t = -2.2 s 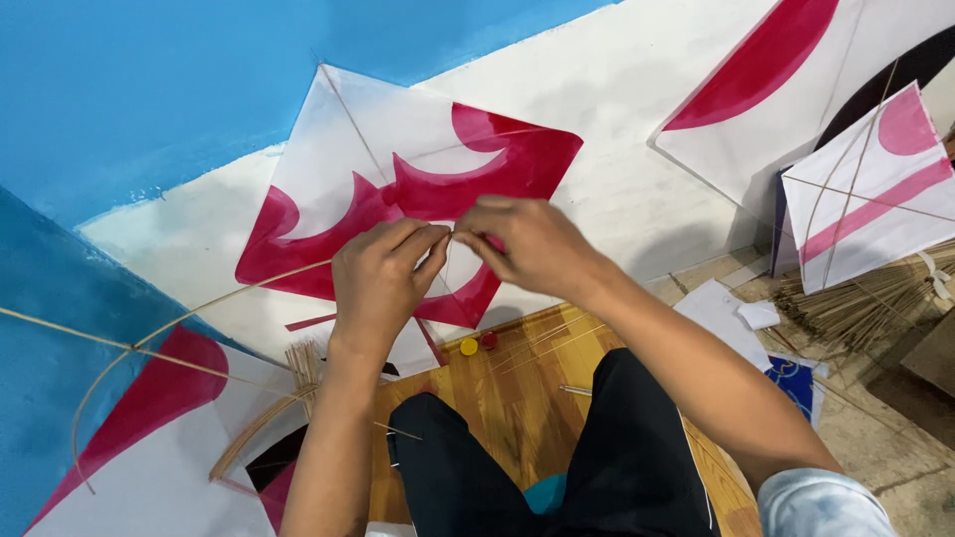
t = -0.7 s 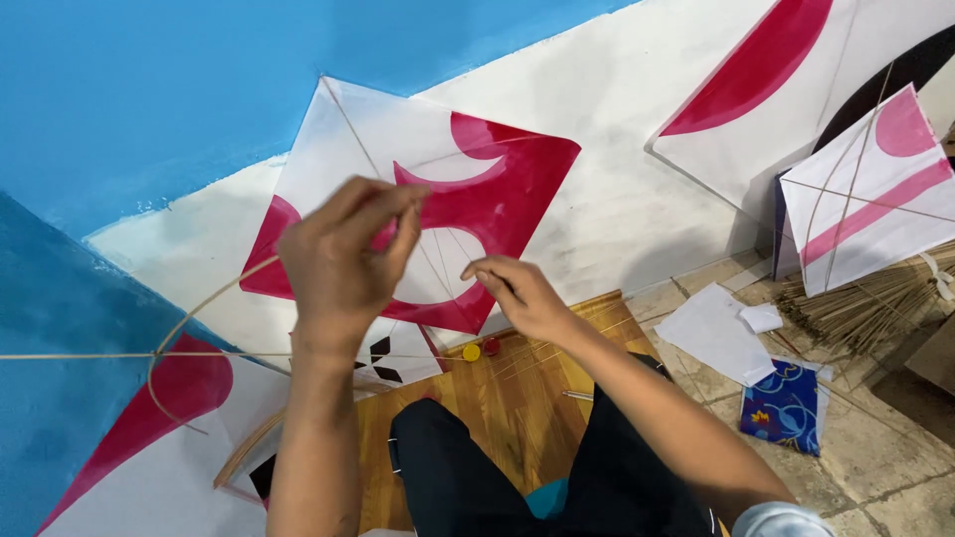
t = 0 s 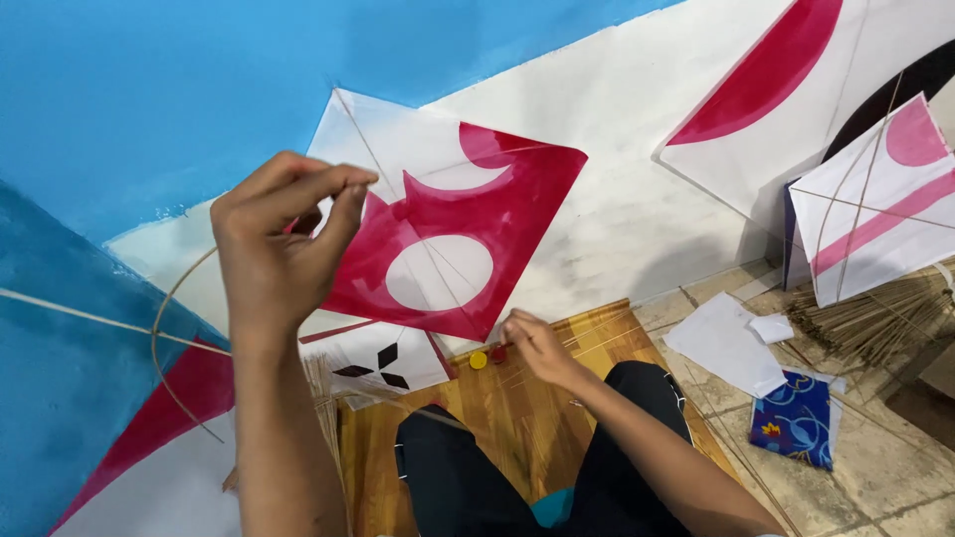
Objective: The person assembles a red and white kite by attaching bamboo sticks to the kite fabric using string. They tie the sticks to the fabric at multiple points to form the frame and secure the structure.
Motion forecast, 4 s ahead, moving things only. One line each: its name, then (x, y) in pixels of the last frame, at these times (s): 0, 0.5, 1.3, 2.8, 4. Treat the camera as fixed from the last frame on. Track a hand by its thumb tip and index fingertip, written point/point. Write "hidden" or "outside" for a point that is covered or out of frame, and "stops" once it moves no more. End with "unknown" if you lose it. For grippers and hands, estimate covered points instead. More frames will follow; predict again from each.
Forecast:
crossed bamboo kite frame with string: (155, 333) (168, 338) (18, 378) (465, 340) (525, 188)
left hand: (361, 180)/(373, 172) (359, 238)/(369, 232) (406, 284)/(410, 285) (284, 532)/(329, 511) (497, 418)/(509, 411)
right hand: (510, 324)/(503, 343) (528, 265)/(515, 250) (433, 288)/(420, 289) (462, 236)/(455, 241) (520, 51)/(519, 63)

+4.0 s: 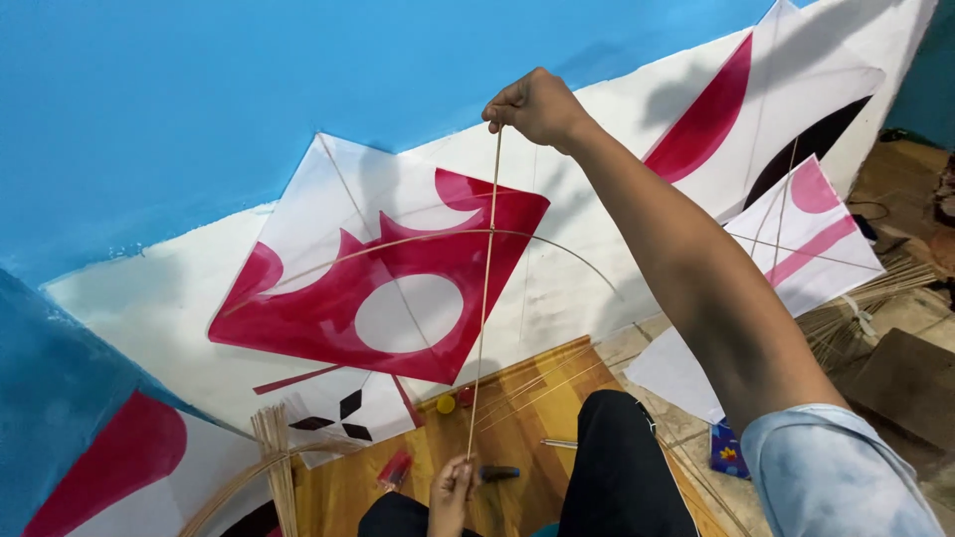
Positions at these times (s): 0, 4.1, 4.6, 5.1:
crossed bamboo kite frame with string: (491, 231) (382, 200) (358, 266) (348, 281)
right hand: (488, 111)/(487, 122) (375, 212)/(380, 220) (364, 274)/(355, 277) (378, 272)/(383, 278)

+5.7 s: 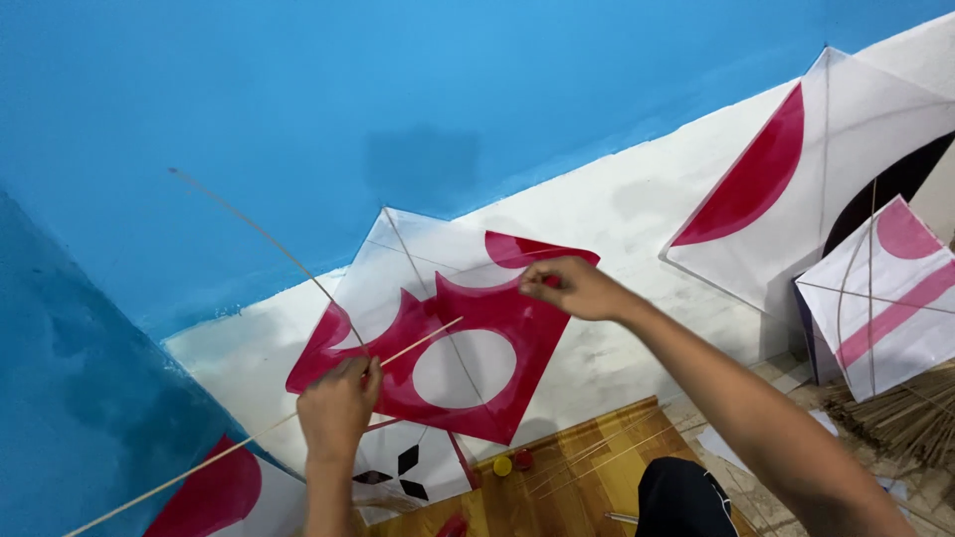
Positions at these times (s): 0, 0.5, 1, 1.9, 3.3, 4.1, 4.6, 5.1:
crossed bamboo kite frame with string: (372, 367) (352, 428) (332, 439) (224, 495) outside (325, 453) (337, 415) (334, 395)
left hand: (372, 362)/(365, 377) (352, 426)/(335, 441) (338, 441)/(327, 448) (278, 491)/(258, 457) (267, 514)/(268, 495) (329, 414)/(333, 408) (324, 385)/(337, 379) (317, 379)/(334, 364)
right hand: (520, 288)/(521, 299) (428, 290)/(415, 245) (413, 282)/(396, 297) (456, 318)/(443, 339) (491, 340)/(481, 356) (485, 364)/(473, 376) (441, 396)/(433, 393) (438, 392)/(446, 371)

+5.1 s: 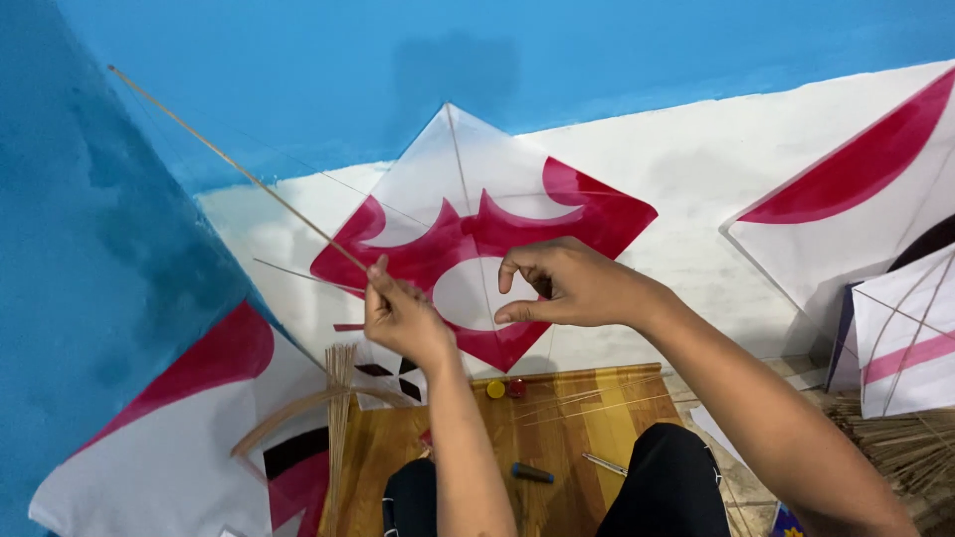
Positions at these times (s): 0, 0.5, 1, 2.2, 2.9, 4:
crossed bamboo kite frame with string: (385, 289) (406, 297) (471, 303) (406, 249) (407, 254) (462, 242)
left hand: (372, 270)/(389, 259) (381, 271)/(395, 267) (433, 312)/(438, 285) (415, 296)/(437, 292) (398, 243)/(418, 242) (518, 450)/(522, 448)
right hand: (501, 313)/(512, 294) (513, 301)/(525, 288) (485, 199)/(500, 197) (345, 123)/(371, 108) (350, 136)/(380, 119) (432, 101)/(433, 109)

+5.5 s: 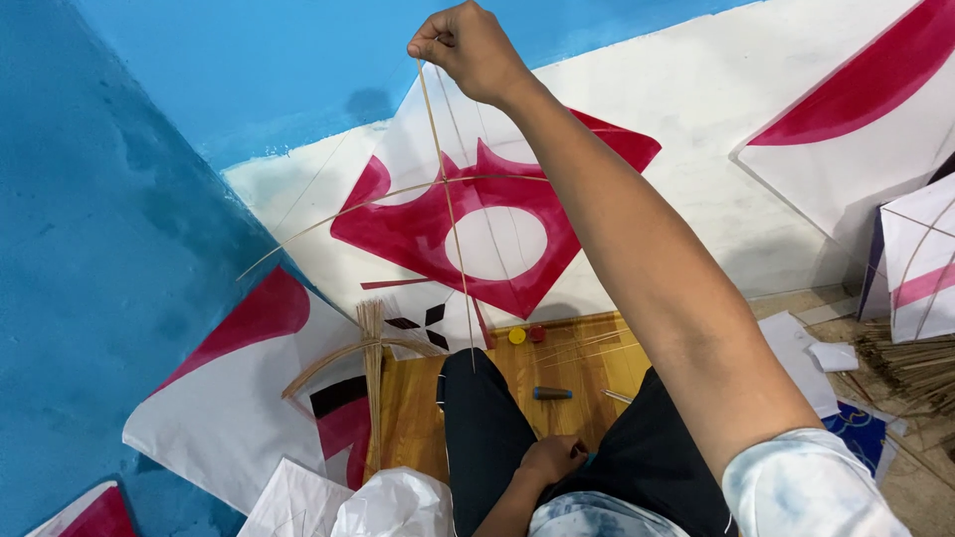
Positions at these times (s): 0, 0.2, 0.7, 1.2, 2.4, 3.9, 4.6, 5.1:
crossed bamboo kite frame with string: (446, 180) (447, 179) (435, 207) (403, 255) (341, 340) (322, 329) (323, 319) (330, 318)
left hand: (586, 456)/(585, 454) (578, 427)/(585, 426) (434, 215)/(415, 198) (377, 143)/(382, 133) (371, 199)/(377, 192) (417, 240)/(423, 240) (434, 258)/(440, 259) (432, 254)/(438, 255)
right hand: (407, 48)/(411, 56) (410, 47)/(414, 55) (382, 68)/(396, 81) (365, 109)/(363, 122) (391, 189)/(383, 183) (436, 237)/(430, 238) (440, 246)/(441, 244) (456, 260)/(451, 264)

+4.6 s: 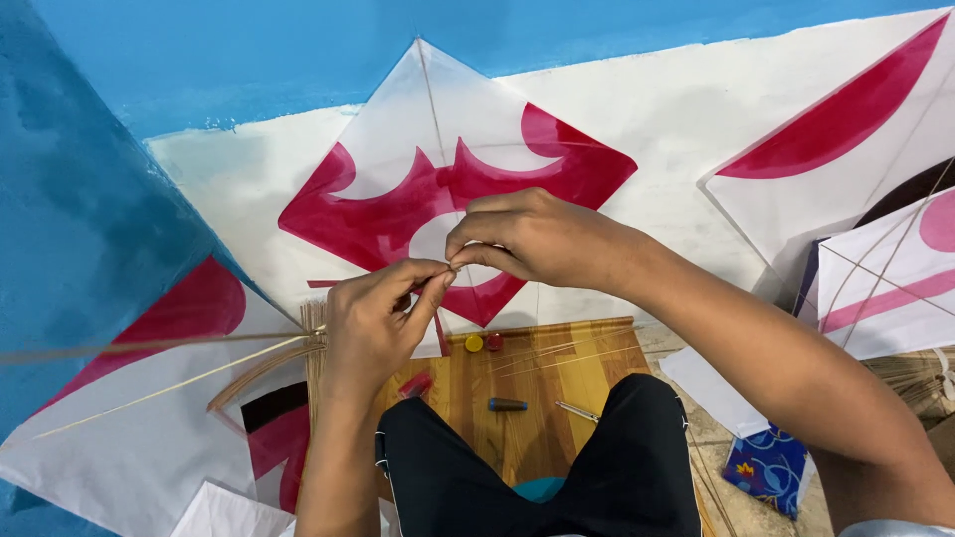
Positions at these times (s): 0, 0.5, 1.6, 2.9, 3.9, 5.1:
crossed bamboo kite frame with string: (318, 334) (325, 333) (339, 330) (329, 351) (332, 351) (334, 372)
left hand: (445, 272)/(452, 274) (442, 268)/(449, 269) (450, 277)/(455, 272) (457, 287)/(460, 286) (465, 295)/(467, 295) (452, 296)/(457, 295)
right hand: (454, 260)/(454, 257) (469, 276)/(463, 280) (481, 277)/(479, 285) (486, 280)/(485, 287) (485, 273)/(477, 274) (485, 300)/(474, 294)

